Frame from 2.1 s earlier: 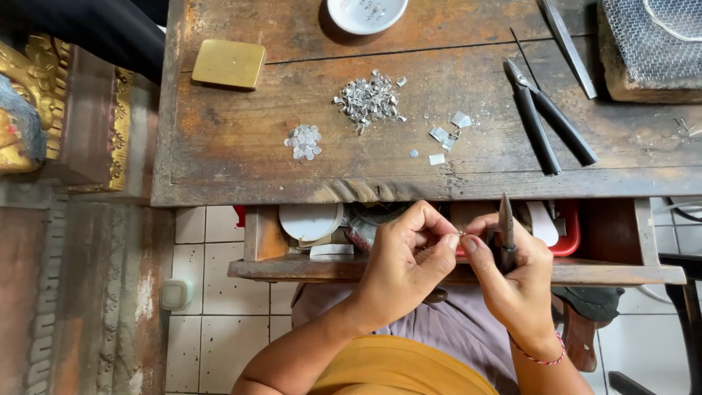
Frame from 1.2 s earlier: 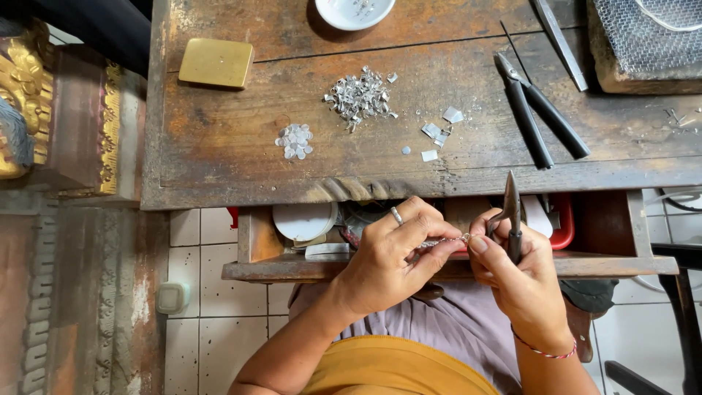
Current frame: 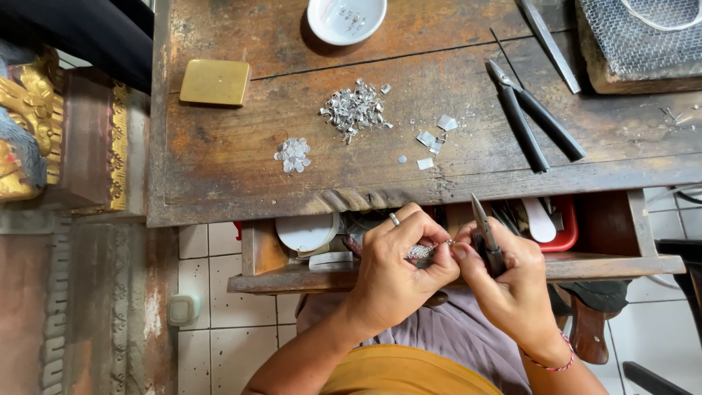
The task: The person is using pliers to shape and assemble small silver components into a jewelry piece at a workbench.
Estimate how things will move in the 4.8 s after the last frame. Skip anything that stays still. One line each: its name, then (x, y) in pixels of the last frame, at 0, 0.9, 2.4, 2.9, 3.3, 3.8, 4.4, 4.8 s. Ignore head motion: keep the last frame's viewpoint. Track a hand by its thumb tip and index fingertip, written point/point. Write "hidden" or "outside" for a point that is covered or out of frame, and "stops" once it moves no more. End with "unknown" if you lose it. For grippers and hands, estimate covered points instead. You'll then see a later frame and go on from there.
dark needle-nose pliers: (486, 232) (539, 211) (474, 240) (484, 237) (476, 255) (490, 281) (499, 299) (510, 308)
woven silver chain bracelet: (420, 253) hidden (293, 88) stops
small silver hook clasp: (451, 242) (482, 218) (440, 236) (425, 235) (435, 236) (453, 253) (472, 271) (493, 285)
left hand: (445, 242)/(438, 249) (266, 73)/(275, 85) (430, 232)/(428, 243) (417, 227)/(421, 237) (428, 236)/(434, 237) (443, 251)/(452, 254) (466, 273)/(475, 274) (484, 296)/(495, 277)
right hand: (461, 244)/(461, 252) (489, 217)/(489, 229) (453, 242)/(455, 246) (468, 247)/(460, 234) (476, 263)/(461, 235) (492, 295)/(467, 266) (480, 305)/(466, 287) (491, 304)/(490, 287)

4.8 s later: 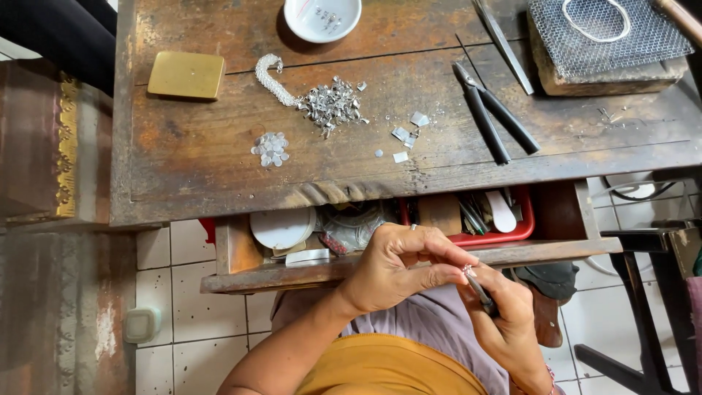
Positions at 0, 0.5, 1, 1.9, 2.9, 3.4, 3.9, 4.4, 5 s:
dark needle-nose pliers: (482, 293) (484, 284) (477, 272) (474, 274) (460, 275) (455, 277) (451, 275) (448, 271) (448, 270)
small silver hook clasp: (467, 270) (457, 254) (452, 243) (456, 243) (446, 240) (443, 242) (436, 239) stops
left hand: (461, 278)/(471, 260) (454, 259)/(462, 244) (450, 247)/(453, 237) (451, 248)/(453, 241) (443, 239)/(444, 236) (443, 245)/(445, 241) (434, 242)/(439, 234) (437, 238)/(438, 228) (436, 241)/(437, 237)
right hand: (464, 290)/(464, 274) (479, 291)/(462, 261) (479, 279)/(470, 254) (462, 283)/(454, 255) (450, 291)/(440, 267) (447, 293)/(436, 267) (446, 294)/(433, 264) (450, 286)/(440, 261) (464, 287)/(446, 254)

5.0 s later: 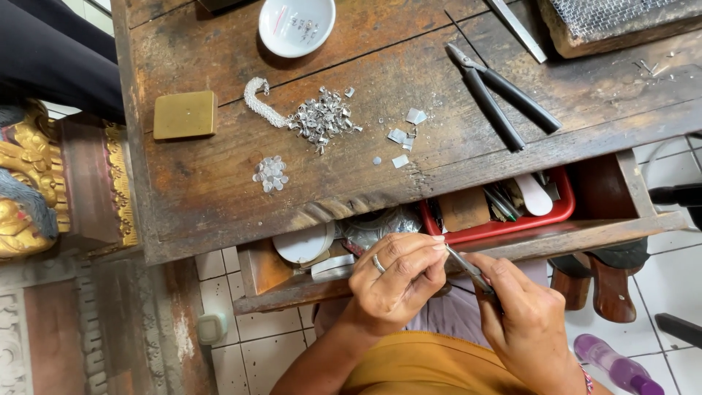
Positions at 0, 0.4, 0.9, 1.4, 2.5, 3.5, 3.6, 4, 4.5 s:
dark needle-nose pliers: (473, 271) (474, 274) (475, 277) (476, 278) (481, 276) (485, 280) (485, 280) (488, 283) (490, 291)
small silver hook clasp: (445, 246) (446, 247) (447, 249) (449, 250) (448, 251) (456, 255) (456, 256) (456, 259) hidden
left hand: (443, 255)/(443, 251) (440, 257)/(442, 252) (440, 257)/(440, 253) (442, 267)/(440, 260) (443, 263)/(436, 264) (449, 272)/(442, 267) (450, 273)/(441, 270) (447, 269)/(445, 267) (452, 290)/(454, 277)
right hand: (494, 288)/(468, 256) (478, 285)/(460, 265) (461, 289)/(452, 280) (461, 297)/(444, 290) (469, 294)/(456, 288) (473, 300)/(455, 298) (472, 298)/(457, 299) (480, 289)/(464, 269) (480, 313)/(468, 321)

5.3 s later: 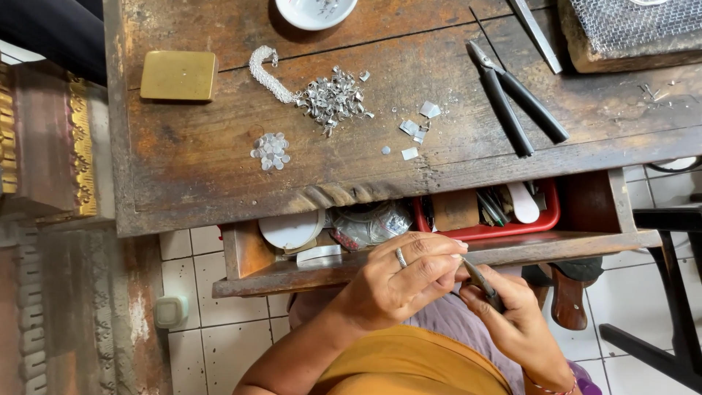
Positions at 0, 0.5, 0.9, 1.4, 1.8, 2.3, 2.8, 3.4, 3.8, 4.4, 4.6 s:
dark needle-nose pliers: (482, 283) (480, 284) (480, 297) (481, 295) (479, 284) (481, 285) (481, 279) (485, 277) (508, 269) (494, 282) (493, 286)
small silver hook clasp: hidden hidden hidden hidden hidden hidden hidden hidden (457, 251) (458, 262) (457, 267)
left hand: (456, 272)/(456, 264) (450, 271)/(452, 265) (437, 292)/(449, 281) (435, 286)/(451, 277) (448, 267)/(447, 261) (452, 268)/(453, 262) (455, 268)/(457, 258) (459, 268)/(459, 259) (452, 253)/(452, 252) (452, 256)/(456, 257) (454, 258)/(455, 259)
right hand: (462, 291)/(449, 278) (469, 281)/(457, 265) (471, 318)/(451, 325) (468, 313)/(460, 327) (462, 290)/(450, 278) (475, 280)/(464, 266) (496, 286)/(473, 255) (502, 284)/(480, 252) (497, 271)/(492, 245) (489, 284)/(473, 262) (485, 287)/(469, 267)

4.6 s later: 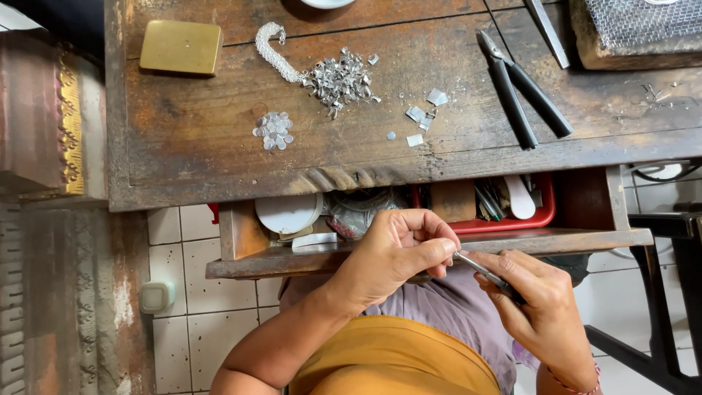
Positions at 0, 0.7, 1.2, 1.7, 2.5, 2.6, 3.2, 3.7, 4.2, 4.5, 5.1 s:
dark needle-nose pliers: (489, 275) (503, 279) (499, 283) (497, 282) (504, 286) (504, 285) (491, 272) (484, 258) (482, 262) (480, 264) (497, 280)
small silver hook clasp: (455, 255) (488, 264) (487, 263) (489, 265) (491, 264) (491, 265) (469, 253) (464, 236) (464, 238) (463, 239) (466, 255)
left hand: (453, 245)/(455, 247) (475, 271)/(484, 256) (478, 274)/(481, 257) (478, 275)/(479, 258) (486, 275)/(491, 257) (486, 275)/(491, 257) (466, 248)/(474, 250) (463, 232)/(466, 230) (463, 234)/(468, 235) (461, 236)/(465, 238) (464, 256)/(478, 243)
right hand: (481, 277)/(467, 256) (482, 282)/(474, 278) (484, 277)/(479, 263) (492, 266)/(483, 257) (489, 274)/(481, 265) (488, 275)/(482, 266) (503, 267)/(484, 245) (516, 269)/(492, 228) (512, 273)/(484, 234) (504, 282)/(479, 240) (478, 291)/(465, 264)

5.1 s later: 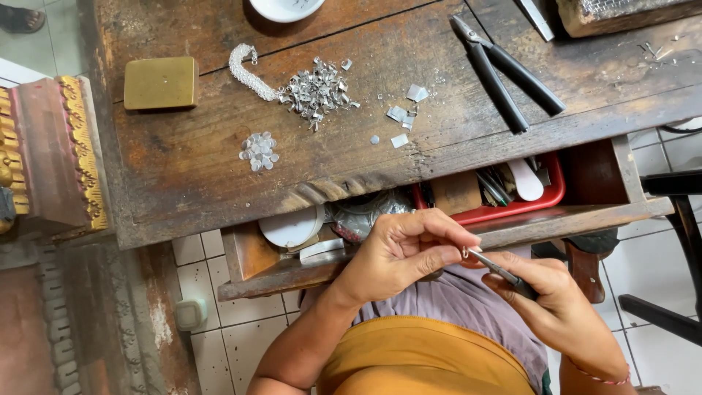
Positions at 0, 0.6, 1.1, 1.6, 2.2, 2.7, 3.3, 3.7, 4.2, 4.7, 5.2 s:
dark needle-nose pliers: (502, 272) (490, 258) (493, 268) (501, 270) (497, 272) (494, 267) (490, 259) (485, 258) (484, 266) stops
small silver hook clasp: (465, 252) (459, 237) (462, 246) (469, 249) (464, 252) (461, 248) (458, 240) (453, 237) (454, 245) (455, 252) (456, 246)
left hand: (460, 256)/(472, 242) (452, 242)/(456, 227) (457, 241)/(470, 239) (455, 242)/(467, 245) (457, 247)/(464, 249) (452, 240)/(464, 247) (448, 233)/(454, 240) (445, 227)/(453, 238) (442, 233)/(448, 244) (450, 270)/(458, 248) (456, 258)/(464, 238)
right hand: (485, 285)/(468, 260) (507, 264)/(480, 233) (504, 274)/(475, 247) (506, 270)/(480, 240) (506, 274)/(474, 243) (501, 268)/(476, 241) (488, 256)/(473, 237) (467, 266)/(465, 246) (465, 259)/(460, 252) (469, 276)/(465, 263) (469, 274)/(467, 280)

